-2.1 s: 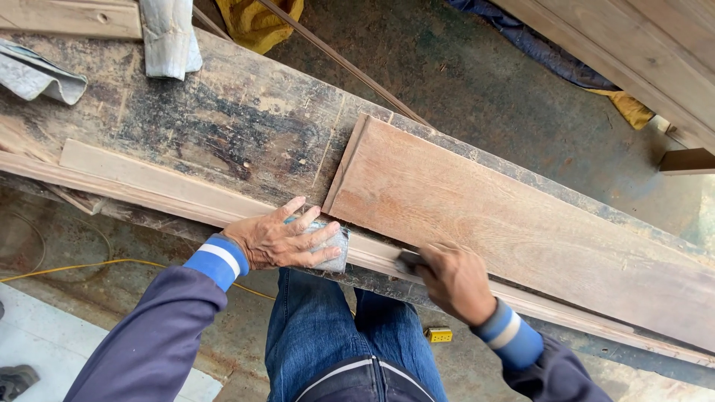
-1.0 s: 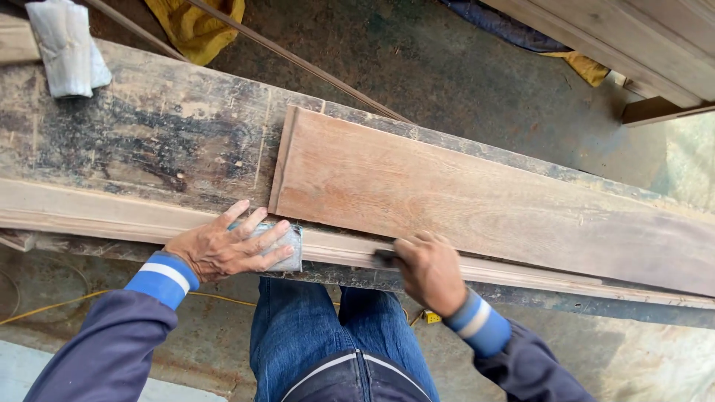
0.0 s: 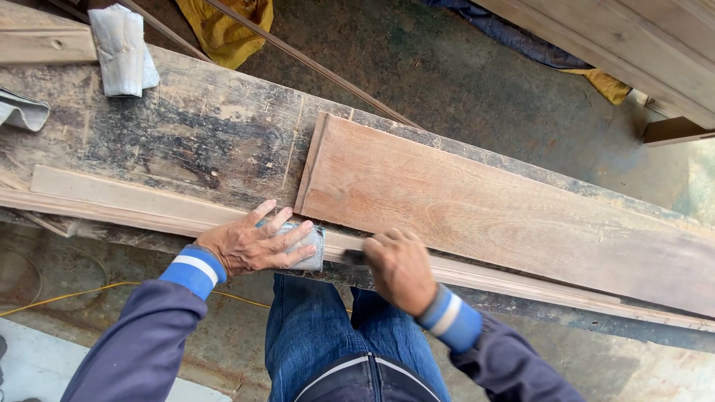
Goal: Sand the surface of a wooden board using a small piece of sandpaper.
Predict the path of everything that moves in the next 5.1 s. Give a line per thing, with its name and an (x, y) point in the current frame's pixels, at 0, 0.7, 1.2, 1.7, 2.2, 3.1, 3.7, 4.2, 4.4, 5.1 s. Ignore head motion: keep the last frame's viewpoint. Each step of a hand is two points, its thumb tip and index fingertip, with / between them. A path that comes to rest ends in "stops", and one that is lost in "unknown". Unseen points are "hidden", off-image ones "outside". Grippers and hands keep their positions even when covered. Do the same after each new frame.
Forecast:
small folded piece of sandpaper: (355, 257) (402, 266) (387, 265) (379, 263) (381, 263) (477, 276) (442, 281) (456, 278) (444, 275) (431, 262)
long thin grooved wooden strip: (346, 247) (353, 252) (352, 252) (349, 251) (350, 252) (356, 256) (358, 257) (356, 257) (356, 258) (356, 248)
left hand: (283, 254)/(313, 249) (283, 254)/(313, 250) (282, 256)/(314, 251) (281, 253)/(314, 249) (280, 255)/(312, 251) (272, 253)/(305, 250) (271, 253)/(304, 250) (271, 255)/(304, 250) (272, 253)/(304, 250) (265, 246)/(303, 242)
right hand: (382, 258)/(382, 259) (406, 270)/(411, 268) (393, 268)/(400, 265) (384, 265)/(393, 261) (387, 266)/(393, 262) (479, 278)/(485, 276) (458, 282)/(466, 283) (462, 283)/(472, 282) (446, 277)/(455, 278) (442, 273)/(451, 268)

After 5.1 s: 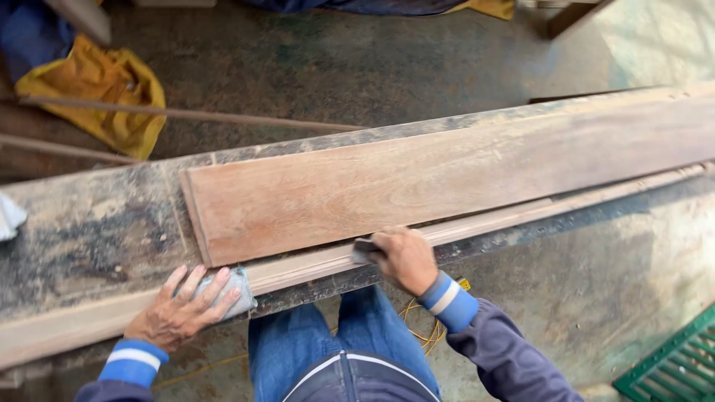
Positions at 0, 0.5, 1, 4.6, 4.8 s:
small folded piece of sandpaper: (364, 250) (447, 250) (461, 254) (495, 241) (348, 275)
blue-grey folded sanding pad: (230, 294) (221, 290) (214, 296) hidden (212, 304)
long thin grooved wooden strip: (296, 270) (286, 268) (284, 272) hidden (275, 285)
left hand: (210, 310)/(239, 290) (206, 303)/(227, 283) (214, 299)/(223, 289) unknown
right hand: (378, 255)/(383, 247) (442, 268)/(453, 244) (454, 264)/(463, 244) (482, 245)/(474, 229) (343, 292)/(342, 269)

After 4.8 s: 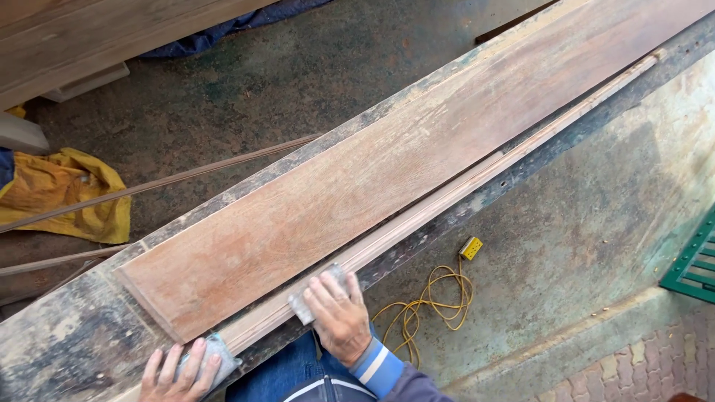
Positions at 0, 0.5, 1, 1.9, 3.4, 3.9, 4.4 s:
small folded piece of sandpaper: (315, 295) (261, 327) (237, 344) (373, 243) (432, 218) (453, 206) (458, 197)
blue-grey folded sanding pad: (210, 361) (218, 350) (202, 356) (322, 286) (319, 295) stops
long thin grooved wooden strip: (266, 320) (266, 317) (251, 323) (327, 270) (333, 280) stops
left hand: (210, 365)/(216, 355) (207, 373)/(225, 347) (204, 373)/(221, 348) (302, 300)/(325, 271) (319, 301)/(332, 289) stops
right hand: (316, 312)/(306, 292) (278, 328)/(265, 311) (254, 345)/(240, 331) (354, 253)/(361, 236) (429, 221)/(432, 205) (456, 210)/(450, 193) (463, 199)/(455, 184)

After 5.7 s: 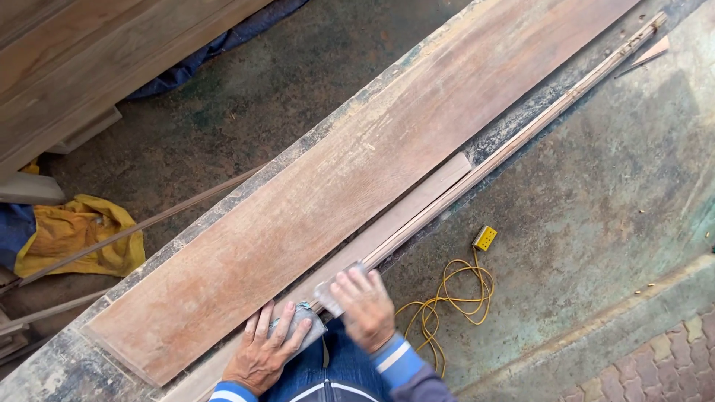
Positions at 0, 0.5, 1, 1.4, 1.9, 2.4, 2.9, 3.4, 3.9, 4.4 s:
small folded piece of sandpaper: (337, 289) (350, 271) (402, 233) (373, 264) (335, 298) (330, 299) (371, 260) (418, 225) (415, 232) (355, 278)
right hand: (347, 299)/(335, 284) (361, 274)/(346, 263) (401, 247)/(392, 231) (375, 268)/(361, 261) (348, 295)/(333, 287) (338, 297)/(328, 287) (371, 261)/(361, 254) (407, 235)/(388, 229) (410, 241)/(411, 224) (353, 290)/(350, 272)

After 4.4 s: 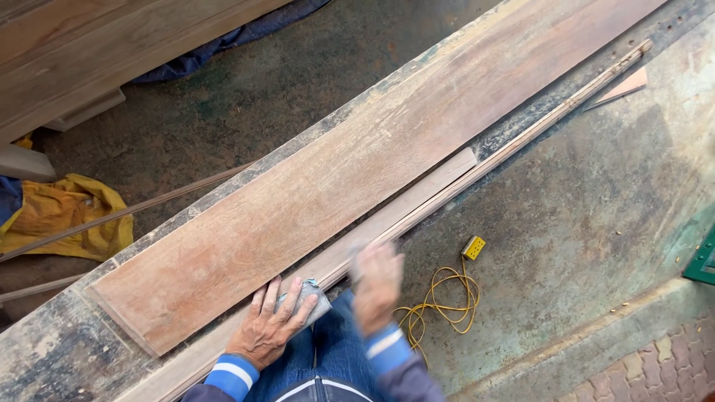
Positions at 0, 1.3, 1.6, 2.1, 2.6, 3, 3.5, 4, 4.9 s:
small folded piece of sandpaper: (364, 259) (415, 223) (400, 238) (393, 240) (393, 243) (390, 242) (360, 261) (386, 244) (399, 235)
right hand: (361, 270)/(360, 253) (421, 233)/(409, 214) (407, 249)/(387, 235) (400, 253)/(379, 240) (388, 251)/(375, 243) (386, 249)/(378, 242) (362, 263)/(352, 261) (389, 246)/(378, 236) (401, 242)/(387, 232)

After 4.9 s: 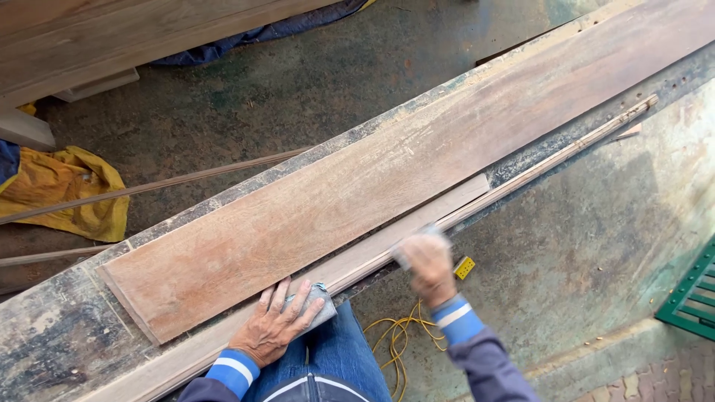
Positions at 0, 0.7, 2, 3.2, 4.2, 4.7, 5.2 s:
small folded piece of sandpaper: (413, 247) (432, 240) (354, 285) (403, 253) (366, 270) (349, 280) (369, 269)
right hand: (413, 254)/(402, 243) (423, 245)/(412, 234) (344, 301)/(333, 286) (401, 260)/(386, 254) (359, 279)/(350, 271) (344, 295)/(330, 284) (377, 279)/(363, 267)

